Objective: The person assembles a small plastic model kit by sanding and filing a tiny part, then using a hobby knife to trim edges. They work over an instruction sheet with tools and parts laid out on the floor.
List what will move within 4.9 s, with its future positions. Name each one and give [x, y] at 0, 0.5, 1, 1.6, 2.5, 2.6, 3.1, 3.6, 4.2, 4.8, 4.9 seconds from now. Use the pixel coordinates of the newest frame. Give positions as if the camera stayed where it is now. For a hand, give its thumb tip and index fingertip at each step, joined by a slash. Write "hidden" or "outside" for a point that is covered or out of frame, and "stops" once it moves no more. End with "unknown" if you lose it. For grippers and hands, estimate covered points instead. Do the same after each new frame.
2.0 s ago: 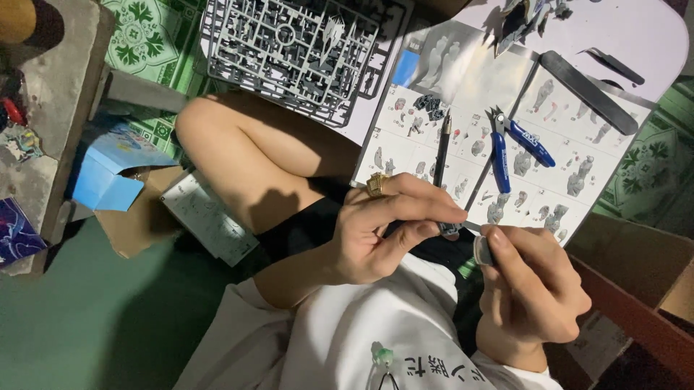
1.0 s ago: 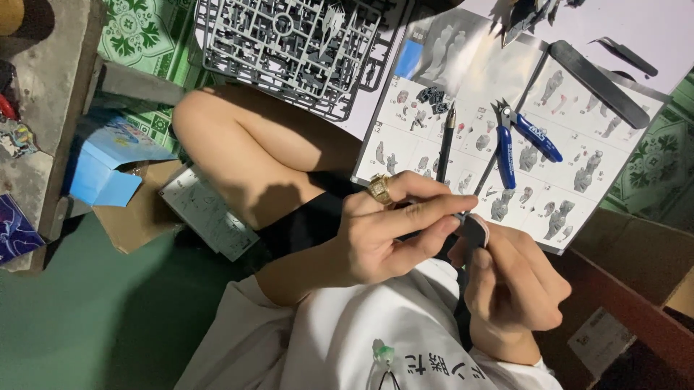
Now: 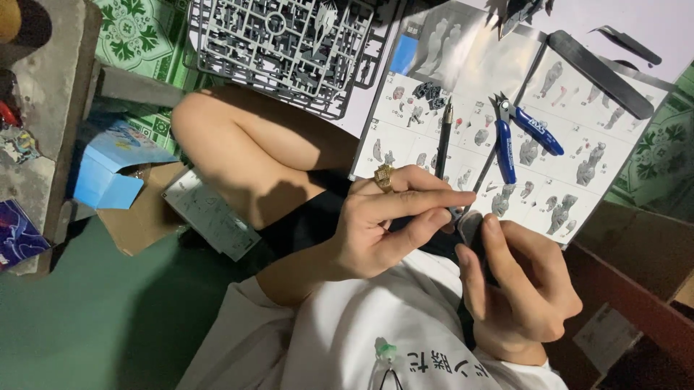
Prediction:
small dark gray model part: [454, 216] [466, 205] [451, 200] [476, 237] [477, 260] [475, 260] [479, 271] [474, 277] [477, 261] [478, 257] [480, 253]
gray sanding stick: [473, 233] [490, 228] [518, 207] [535, 269] [551, 283] [549, 285] [520, 284] [498, 288] [505, 273] [490, 281] [491, 283]
left hand: [442, 220]/[465, 199] [455, 210]/[476, 191] [438, 204]/[464, 188] [453, 241]/[477, 225] [467, 286]/[479, 253] [467, 281]/[476, 256] [454, 271]/[466, 269] [464, 293]/[474, 299] [451, 272]/[464, 277] [461, 277]/[463, 264] [463, 270]/[462, 263]
right hand: [467, 239]/[490, 223] [486, 234]/[504, 218] [513, 221]/[531, 194] [495, 264]/[510, 240] [505, 282]/[515, 253] [500, 281]/[511, 257] [508, 284]/[495, 267] [501, 273]/[511, 268] [501, 272]/[533, 258] [475, 270]/[518, 234] [481, 273]/[526, 237]

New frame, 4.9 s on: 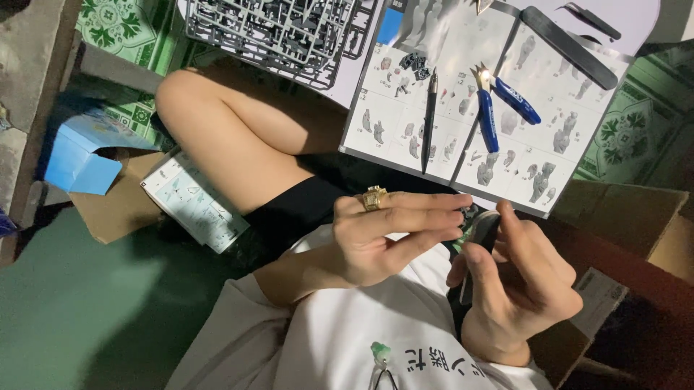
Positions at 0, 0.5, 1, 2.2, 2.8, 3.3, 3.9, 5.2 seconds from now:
gray sanding stick: [477, 251] [472, 259] [486, 258] [478, 265] [483, 265] [474, 263] [470, 256] [472, 256]
left hand: [452, 236]/[452, 223] [457, 236]/[457, 213] [464, 232]/[460, 207] [460, 231]/[460, 208] [464, 237]/[461, 211] [462, 237]/[463, 211] [459, 228]/[460, 205] [457, 234]/[456, 201]
right hand: [467, 244]/[505, 206] [482, 235]/[501, 203] [497, 236]/[526, 202] [481, 237]/[499, 207] [497, 240]/[519, 201] [490, 227]/[512, 196] [488, 217]/[509, 189] [485, 217]/[509, 188]

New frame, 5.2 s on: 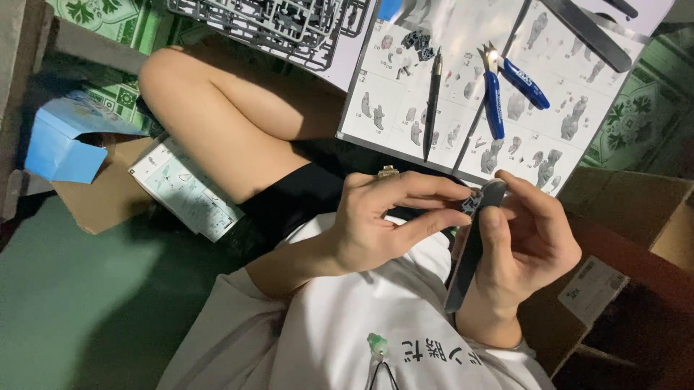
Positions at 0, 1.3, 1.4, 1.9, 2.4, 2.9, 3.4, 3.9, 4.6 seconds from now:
small dark gray model part: [472, 203] [464, 232] [465, 230] [467, 222] [462, 220] [458, 229] [461, 233] [457, 234] [470, 202]
gray sanding stick: [473, 247] [470, 243] [470, 241] [467, 236] [497, 230] [497, 231] [499, 226] [491, 226] [495, 196]
left hand: [459, 225]/[460, 190] [451, 235]/[463, 225] [449, 231]/[465, 223] [444, 227]/[464, 214] [454, 232]/[451, 205] [444, 238]/[459, 211] [452, 251]/[455, 217] [449, 251]/[454, 219] [456, 207]/[474, 185]
right hand: [487, 207]/[513, 177] [465, 235]/[475, 238] [467, 237]/[473, 237] [465, 232]/[473, 233] [489, 239]/[511, 219] [498, 224]/[517, 217] [505, 226]/[511, 212] [489, 216]/[495, 217] [486, 206]/[495, 189]

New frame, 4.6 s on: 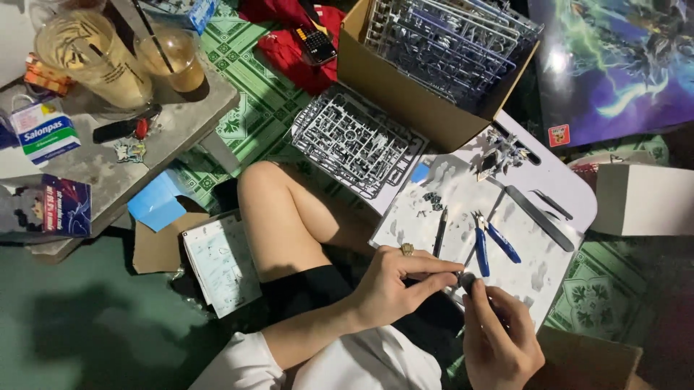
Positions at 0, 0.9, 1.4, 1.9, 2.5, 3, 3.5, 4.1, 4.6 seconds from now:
small dark gray model part: [460, 280] [455, 290] [456, 286] [456, 288] [460, 293] [458, 290] [440, 278] [416, 263] [432, 267]
gray sanding stick: [477, 290] [471, 297] [471, 292] [471, 289] [476, 297] [486, 302] [477, 250] [473, 252] [467, 253]
black hobby knife: [440, 233] [440, 233] [440, 233] [440, 233] [440, 233] [440, 233] [440, 233] [436, 238] [531, 302]
left hand: [451, 282]/[462, 269] [449, 301]/[458, 279] [448, 293]/[457, 274] [449, 294]/[457, 275] [452, 302]/[461, 280] [453, 298]/[459, 278] [432, 282]/[438, 269] [416, 279]/[423, 250] [427, 275]/[446, 248]
right hand: [471, 299]/[477, 284] [468, 310]/[476, 304] [469, 303]/[477, 298] [474, 302]/[482, 297] [476, 311]/[482, 304] [476, 306]/[479, 299] [475, 255]/[481, 236] [442, 235]/[437, 222] [522, 291]/[530, 278]

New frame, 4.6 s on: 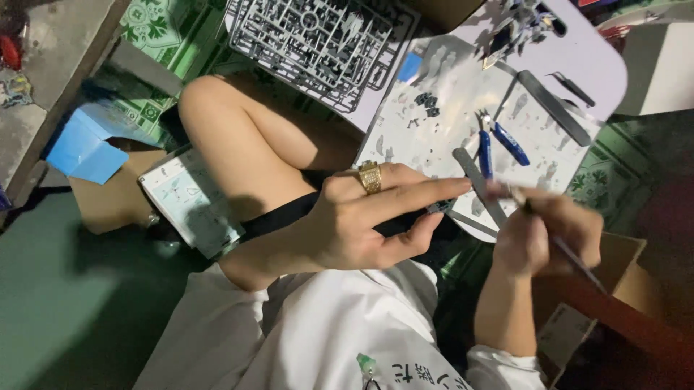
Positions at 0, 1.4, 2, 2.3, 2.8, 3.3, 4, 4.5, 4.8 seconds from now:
small dark gray model part: [438, 207] [506, 236] [500, 230] [497, 228] [501, 234] [498, 232] [498, 230] [493, 225] [495, 219]
black hobby knife: [558, 241] [571, 312] [562, 304] [562, 302] [559, 307] [550, 305] [546, 300] [541, 296] [543, 287]
left hand: [430, 214]/[460, 184] [466, 249]/[490, 242] [462, 243]/[481, 231] [463, 241]/[479, 228] [467, 248]/[487, 236] [468, 245]/[482, 235] [462, 253]/[483, 238] [465, 249]/[477, 229] [469, 232]/[475, 220]
right hand: [536, 219]/[549, 204] [544, 294]/[537, 267] [537, 285]/[521, 259] [531, 282]/[516, 257] [534, 294]/[528, 267] [526, 290]/[515, 266] [525, 289]/[519, 264] [519, 290]/[517, 261] [513, 271]/[516, 249]

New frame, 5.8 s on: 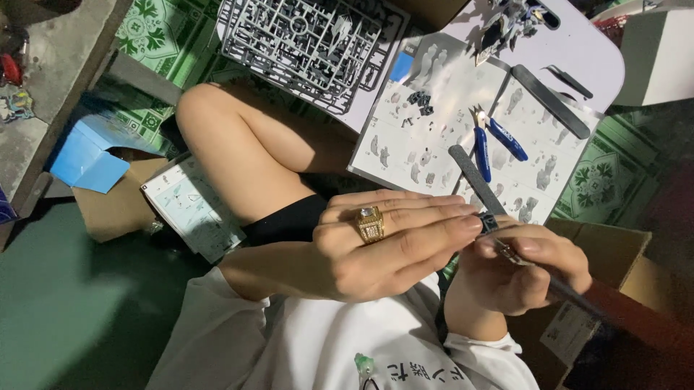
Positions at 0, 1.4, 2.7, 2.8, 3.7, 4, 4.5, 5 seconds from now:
small dark gray model part: [487, 222] [483, 227] [479, 228] [479, 228] [477, 231] [479, 231] [435, 194] [403, 168]
black hobby knife: [553, 282] [536, 305] [533, 307] [533, 307] [534, 302] [534, 304] [537, 197] hidden
left hand: [465, 234]/[471, 221] [458, 259]/[469, 233] [456, 257]/[464, 235] [454, 263]/[463, 236] [451, 268]/[461, 241] [452, 266]/[464, 240] [434, 209]/[449, 214] [395, 175]/[395, 170]
right hand: [541, 279]/[528, 253] [526, 298]/[516, 265] [518, 294]/[511, 266] [519, 293]/[510, 268] [521, 294]/[508, 267] [518, 293]/[507, 265] [510, 141]/[510, 136] [501, 148]/[487, 109]

